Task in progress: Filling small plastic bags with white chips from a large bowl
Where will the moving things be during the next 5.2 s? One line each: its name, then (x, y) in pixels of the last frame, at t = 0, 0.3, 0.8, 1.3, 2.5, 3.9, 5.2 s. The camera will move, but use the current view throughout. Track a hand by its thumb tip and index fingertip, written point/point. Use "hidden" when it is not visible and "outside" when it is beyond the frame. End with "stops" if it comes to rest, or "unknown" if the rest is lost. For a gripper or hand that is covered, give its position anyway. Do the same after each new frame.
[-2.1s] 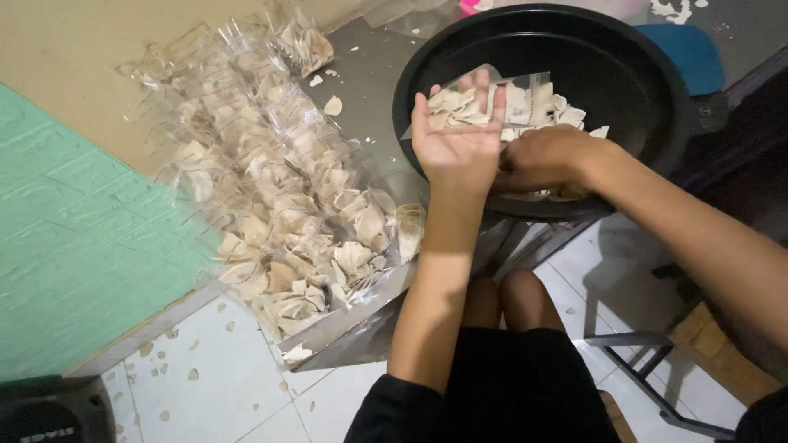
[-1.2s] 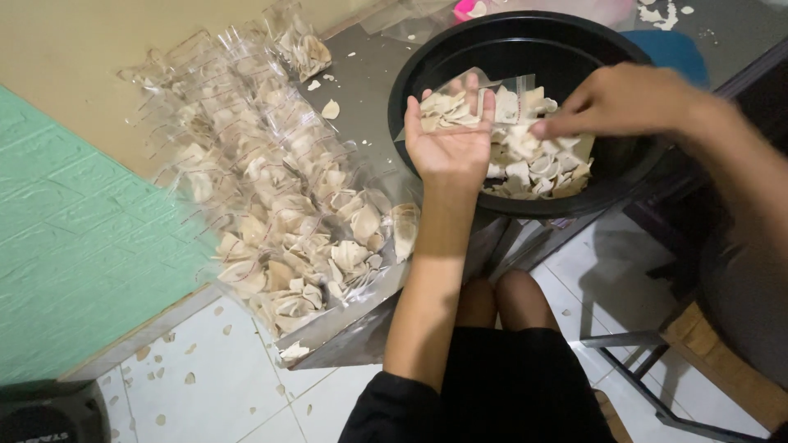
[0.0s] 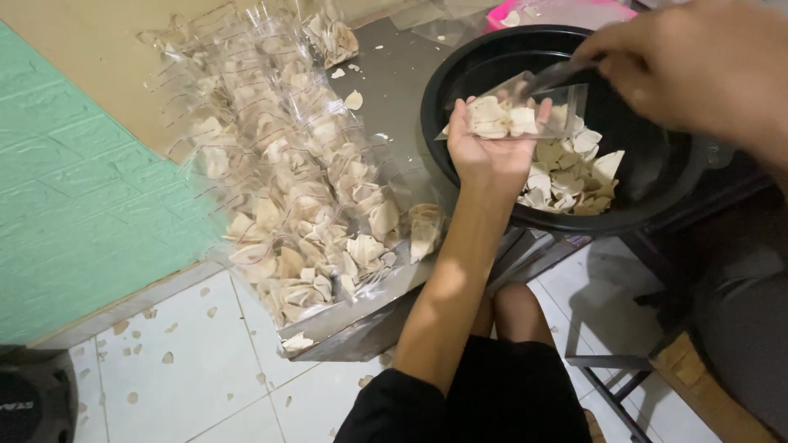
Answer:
clear plastic bag of chips: (507, 116) (502, 115) (510, 112) (510, 114) (507, 115) (503, 115) (493, 234)
metal spoon: (548, 78) (524, 90) (572, 102) hidden hidden (610, 116) (523, 176)
left hand: (461, 100)/(485, 96) (466, 97)/(506, 79) (460, 97)/(483, 93) (463, 94)/(480, 92) (459, 97)/(476, 95) (454, 98)/(474, 94) (440, 248)/(439, 203)
right hand: (611, 65)/(588, 58) (572, 85)/(539, 75) (613, 106)/(583, 98) (546, 159)/(560, 150) (536, 171)/(564, 167) (607, 126)/(670, 149) (573, 227)/(561, 222)

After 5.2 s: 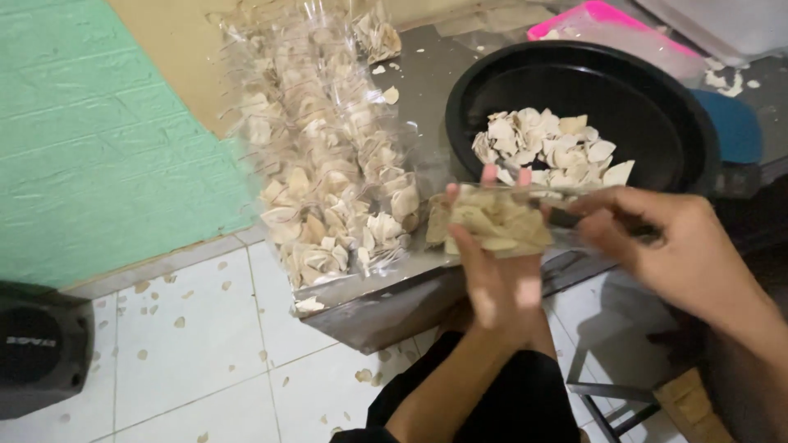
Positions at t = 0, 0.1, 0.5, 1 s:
clear plastic bag of chips: (505, 221) (523, 234) (616, 293) (579, 277)
left hand: (453, 228)/(457, 187) (481, 242)/(473, 197) (567, 294)/(575, 243) (557, 292)/(540, 270)
right hand: (583, 223)/(572, 221) (592, 232)/(578, 219) (646, 234)/(634, 248) (565, 305)/(577, 285)

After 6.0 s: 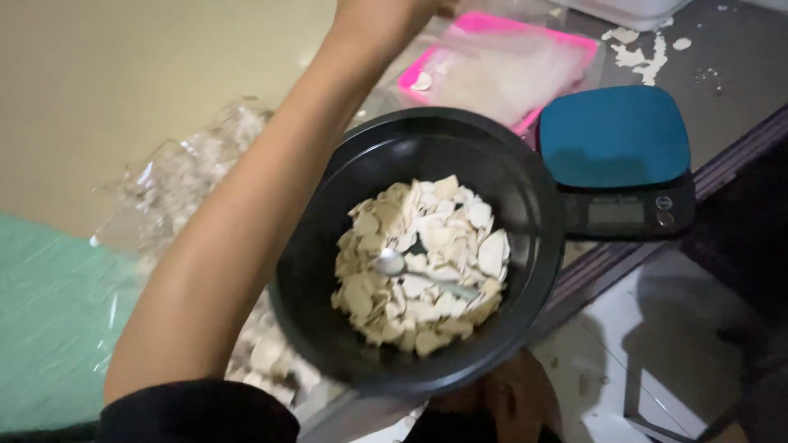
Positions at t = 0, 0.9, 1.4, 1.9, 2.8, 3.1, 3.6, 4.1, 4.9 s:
left hand: (438, 8)/outside outside outside outside outside outside outside outside outside/(384, 427)
right hand: (495, 432)/(506, 411) outside outside outside outside outside outside outside outside

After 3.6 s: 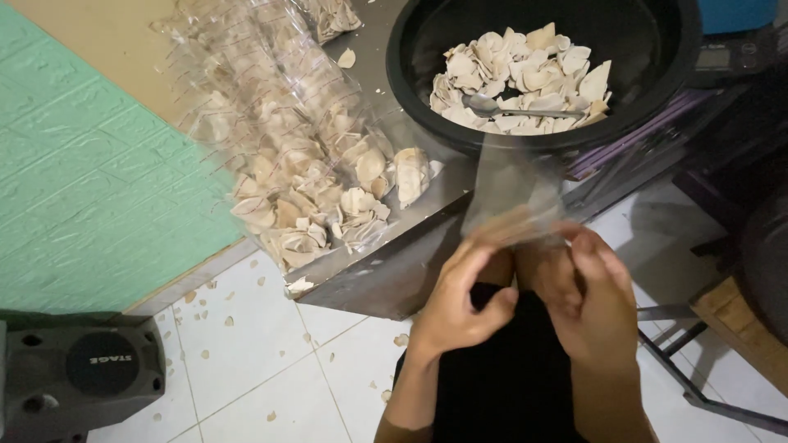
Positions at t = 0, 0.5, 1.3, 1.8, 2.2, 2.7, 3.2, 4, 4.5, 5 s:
clear plastic bag of chips: (515, 194) (472, 213) (522, 218) (562, 228) (565, 186) (574, 198) (561, 219) (564, 218) (566, 222) (525, 256)
left hand: (515, 282)/(527, 226) (456, 231)/(463, 192) (530, 233)/(532, 181) (561, 254)/(566, 243) (548, 246)/(559, 241) (562, 279)/(551, 273) (496, 218)/(503, 217) (511, 230)/(514, 227) (507, 228)/(509, 238) (505, 266)/(531, 183)
right hand: (579, 242)/(555, 228) (531, 249)/(519, 221) (621, 253)/(548, 217) (622, 270)/(571, 235) (677, 262)/(609, 234) (692, 257)/(621, 189) (651, 259)/(583, 245) (647, 249)/(588, 214) (642, 245)/(600, 211) (611, 267)/(544, 210)

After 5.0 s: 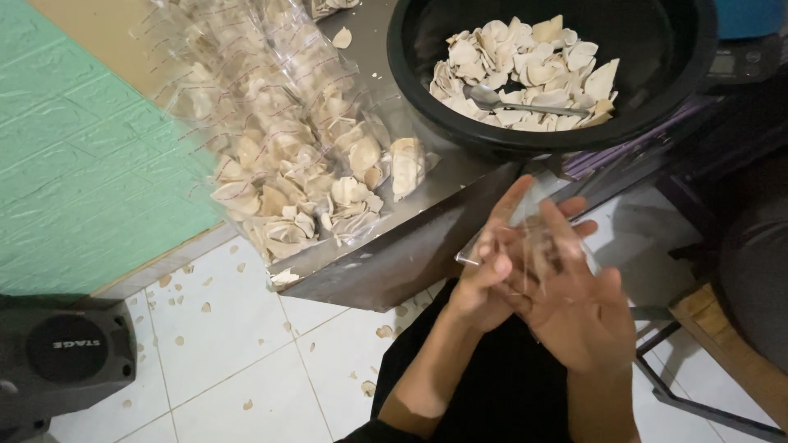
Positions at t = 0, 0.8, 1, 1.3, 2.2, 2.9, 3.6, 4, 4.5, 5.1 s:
clear plastic bag of chips: (523, 252) (472, 204) (446, 117) (462, 23) (471, 31) (473, 32) (467, 24) (462, 20) (466, 26) (471, 24)
metal spoon: (520, 106) (520, 106) (520, 106) (544, 96) hidden hidden hidden hidden hidden hidden
left hand: (504, 262)/(532, 178) (437, 230)/(428, 132) (411, 99)/(394, 36) outside (430, 1)/outside outside outside outside outside/(427, 3) (452, 1)/(436, 16)
right hand: (611, 268)/(545, 206) (619, 268)/(557, 242) (665, 105)/(634, 94) (574, 75)/(555, 78) (524, 81)/(534, 81) (507, 106)/(498, 77) (520, 87)/(544, 69) outside/(654, 25) outside/(621, 29) outside/(586, 1)

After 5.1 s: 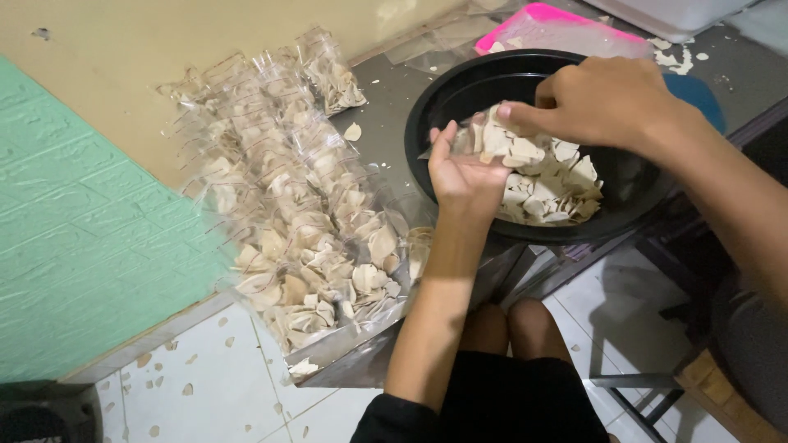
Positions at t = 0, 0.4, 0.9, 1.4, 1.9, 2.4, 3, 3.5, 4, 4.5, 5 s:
metal spoon: hidden (536, 69) (491, 124) (569, 145) hidden hidden (580, 110) (550, 114) (517, 119) (587, 101) (554, 143)
left hand: (458, 122)/(443, 131) (424, 126)/(470, 110) (445, 118)/(487, 100) (435, 123)/(462, 107) (441, 121)/(468, 106) (438, 122)/(464, 104) (437, 124)/(465, 122) (438, 126)/(482, 111) (436, 124)/(476, 110) (439, 128)/(467, 116) (443, 129)/(473, 117)
right hand: (497, 109)/(575, 136) (596, 61)/(570, 50) (534, 142)/(495, 121) (602, 143)/(565, 139) (544, 195)/(573, 181) (538, 183)/(576, 178) (604, 110)/(665, 121) (513, 122)/(544, 126) (581, 124)/(534, 110) (618, 108)/(601, 95) (596, 148)/(553, 147)

